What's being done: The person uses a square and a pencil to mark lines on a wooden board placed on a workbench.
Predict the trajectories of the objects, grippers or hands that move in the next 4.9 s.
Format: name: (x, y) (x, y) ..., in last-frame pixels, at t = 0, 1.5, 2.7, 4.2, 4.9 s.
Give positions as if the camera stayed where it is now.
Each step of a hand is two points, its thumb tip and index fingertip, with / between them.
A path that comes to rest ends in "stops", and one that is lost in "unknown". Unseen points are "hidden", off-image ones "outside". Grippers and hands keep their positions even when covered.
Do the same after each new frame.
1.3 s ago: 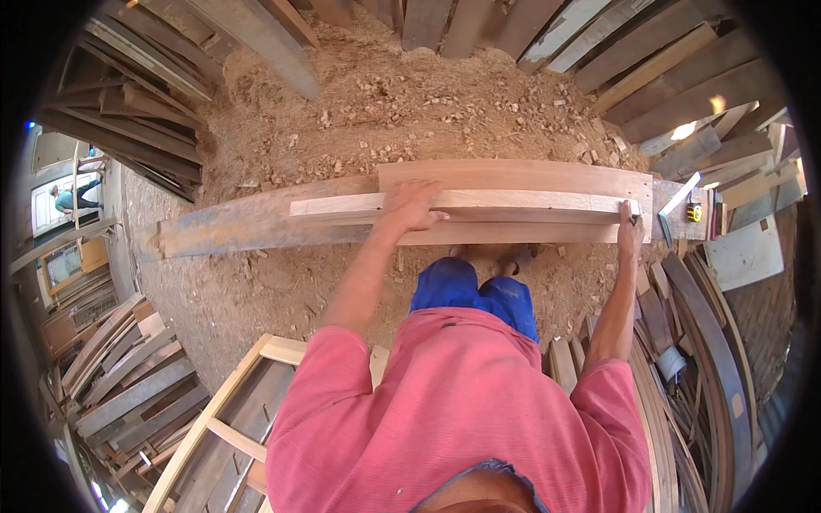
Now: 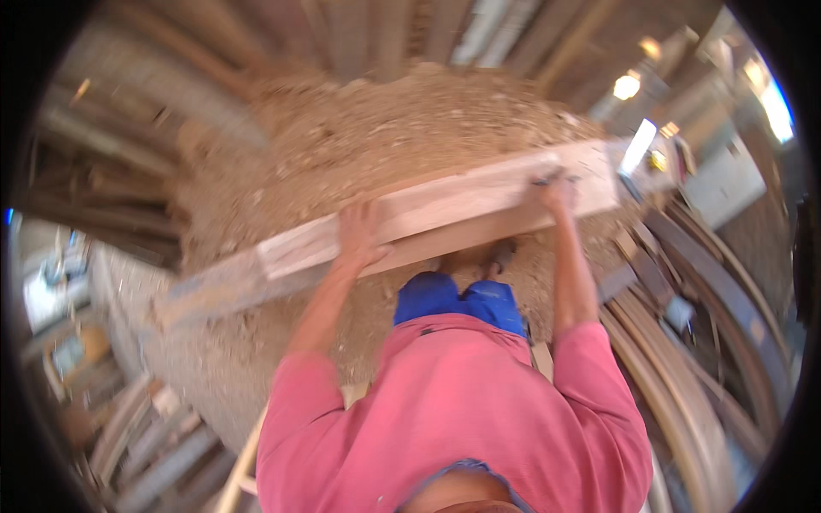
narrow pale wooden plank: (417, 209) (266, 278) (333, 277) stops
metal try square: (632, 156) (632, 156) (639, 168) (644, 210) (590, 200)
black pencil: (549, 181) (524, 249) (623, 191) (620, 248) (571, 237)
left hand: (392, 251)/(377, 199) (347, 280)/(329, 227) (484, 238)/(506, 196) (504, 233)/(515, 195) (556, 245)/(575, 194)
right hand: (532, 177)/(563, 170) (515, 240)/(509, 248) (618, 198)/(627, 192) (619, 235)/(612, 231) (569, 228)/(564, 237)

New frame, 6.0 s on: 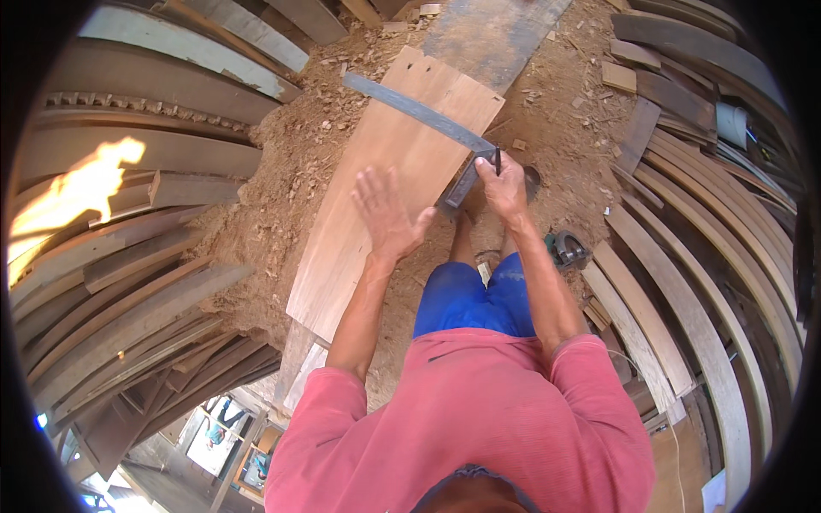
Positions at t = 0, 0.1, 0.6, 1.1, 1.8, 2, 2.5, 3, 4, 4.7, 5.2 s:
metal try square: (443, 124) (443, 123) (446, 117) (446, 116) (413, 96) (414, 95) (444, 113) (417, 162) (438, 147) (428, 147) (427, 138)
black pencil: (498, 162) (496, 159) (495, 155) (496, 152) (428, 74) (422, 69) (528, 129) (471, 119) (486, 179) (476, 178) (481, 172)
left hand: (429, 209)/(384, 168) (459, 205)/(416, 148) (470, 175)/(466, 123) unknown
right hand: (477, 159)/(476, 161) (476, 156)/(474, 158) (472, 151)/(469, 151) (474, 150)/(471, 150) (422, 79)/(418, 70) (414, 72)/(412, 68) (519, 128)/(517, 125) (456, 113)/(455, 106) (471, 181)/(472, 186) (459, 184)/(463, 188) (459, 176)/(458, 175)

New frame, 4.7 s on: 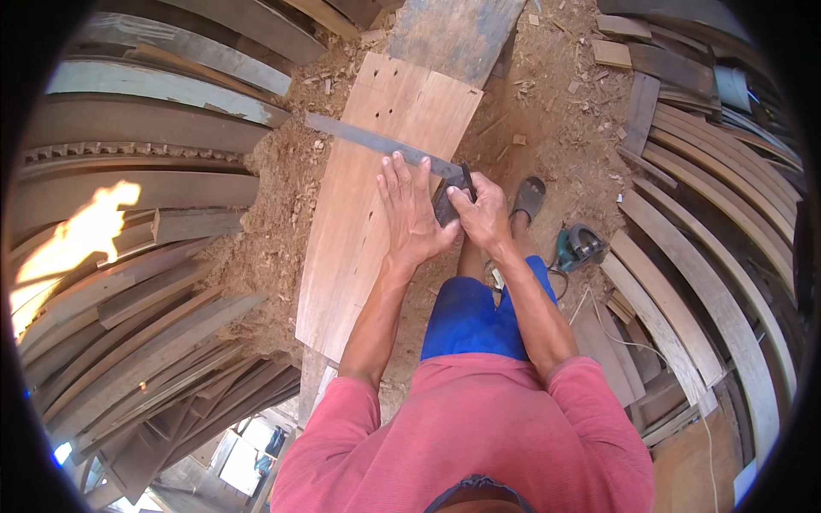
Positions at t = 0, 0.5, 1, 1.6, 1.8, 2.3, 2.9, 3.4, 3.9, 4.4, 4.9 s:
left hand: (456, 213)/(425, 159) (450, 202)/(434, 155) stops
right hand: (451, 191)/(457, 194) (450, 183)/(449, 181) (449, 181)/(451, 184) (449, 178)/(451, 180) (449, 177)/(451, 179) (448, 176)/(451, 180) (447, 178)/(451, 182) (447, 178)/(449, 180) (447, 179)/(449, 180) (448, 179)/(446, 175) (449, 180)/(445, 174)

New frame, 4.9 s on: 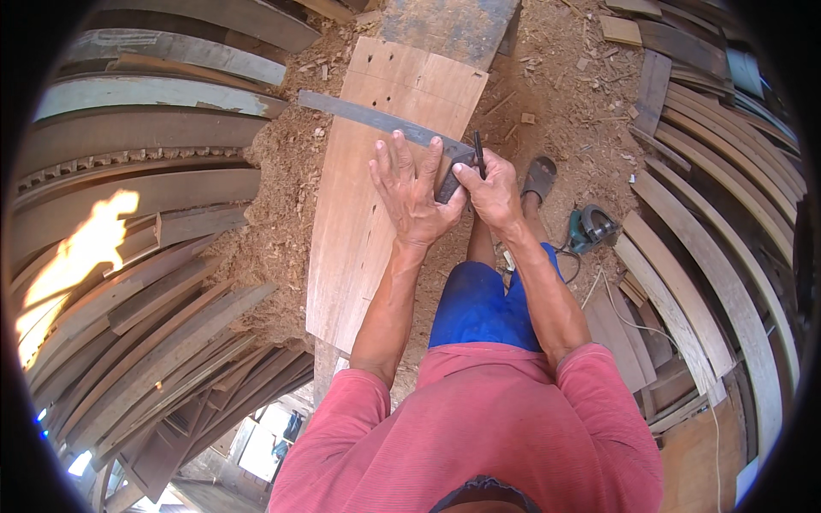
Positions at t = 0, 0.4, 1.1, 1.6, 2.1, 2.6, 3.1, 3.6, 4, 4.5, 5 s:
metal try square: (416, 133) (415, 133) (383, 113) (404, 123) (427, 133) (404, 124) (396, 120) (418, 132) stops
black pencil: (480, 155) (532, 147) (381, 93) (437, 114) (507, 149) (433, 108) (442, 117) (500, 153) (485, 170) (486, 168) (522, 152)
left hand: (456, 187)/(439, 138) (462, 188)/(442, 137) (475, 188)/(450, 145) (479, 190)/(452, 141) (471, 192)/(449, 143) (474, 193)/(449, 147) (476, 191)/(450, 143) (466, 188)/(443, 139) stops
right hand: (456, 168)/(451, 162) (514, 145)/(507, 143) (374, 100)/(372, 86) (433, 121)/(428, 114) (496, 151)/(484, 142) (415, 114)/(407, 103) (431, 127)/(426, 115) (489, 157)/(489, 155) (464, 166)/(461, 170) (464, 164)/(465, 172) (506, 140)/(505, 129)

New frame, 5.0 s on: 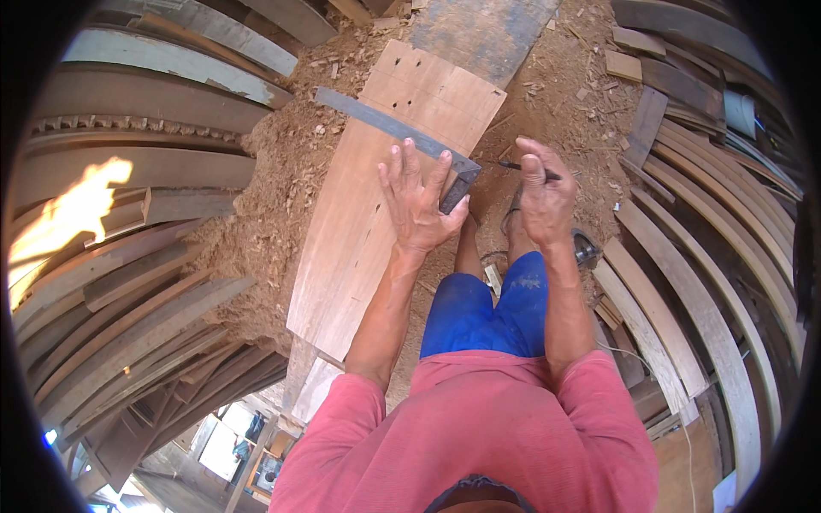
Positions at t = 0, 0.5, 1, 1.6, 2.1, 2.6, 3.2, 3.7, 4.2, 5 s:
wide reddish wooden board: (371, 195) (371, 195) (371, 195) (371, 195) (371, 195) (371, 195) (373, 210) (345, 196) (396, 181) (411, 201)
metal try square: (425, 143) (425, 142) (424, 143) (425, 143) (635, 110) (499, 130) (515, 154) (541, 107) (520, 135) (411, 133)
black pencil: (527, 169) (509, 162) (519, 161) (509, 162) (619, 183) (505, 140) (505, 180) (526, 157) (512, 166) (470, 142)
right hand: (515, 157)/(513, 147) (492, 156)/(492, 155) (502, 154)/(508, 157) (500, 163)/(497, 164) (644, 156)/(626, 146) (484, 136)/(487, 149) (488, 148)/(493, 167) (526, 107)/(509, 124) (492, 159)/(484, 162) (455, 148)/(463, 140)

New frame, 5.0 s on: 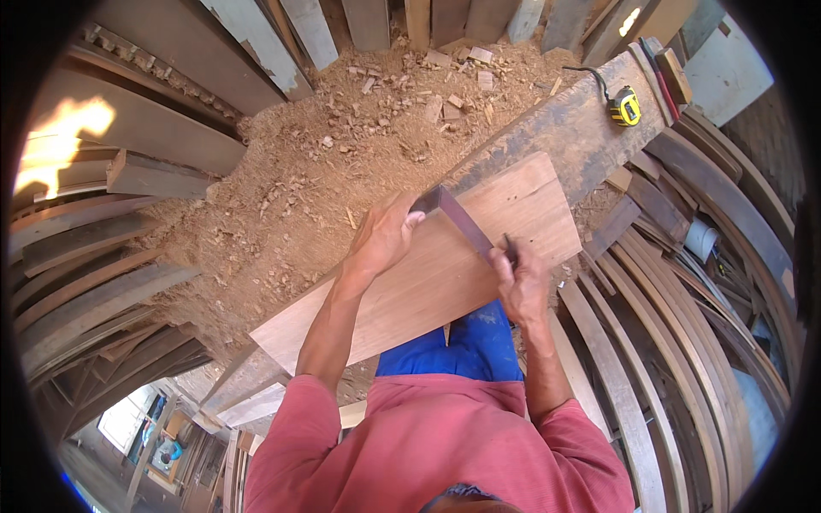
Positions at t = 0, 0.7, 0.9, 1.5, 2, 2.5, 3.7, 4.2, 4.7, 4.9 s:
metal try square: (462, 221) (487, 204) (489, 205) (492, 204) (495, 214) (495, 216) (489, 216) (487, 206) (489, 217) (493, 217)
black pencil: (511, 250) (510, 241) (510, 240) (512, 239) (549, 231) (539, 231) (563, 307) (524, 219) (566, 304) (548, 278)
left hand: (418, 218)/(419, 194) (473, 254)/(491, 215) (474, 255)/(492, 215) (473, 256)/(495, 211) (474, 255)/(495, 212) (473, 254)/(494, 212) (500, 249)/(481, 204) (498, 249)/(483, 204) (500, 251)/(483, 203) (488, 248)/(483, 201)
right hand: (498, 252)/(503, 244) (500, 243)/(507, 218) (499, 243)/(507, 218) (506, 244)/(507, 220) (541, 230)/(538, 215) (534, 228)/(531, 220) (559, 303)/(555, 294) (520, 224)/(517, 207) (558, 301)/(557, 297) (537, 272)/(541, 272)

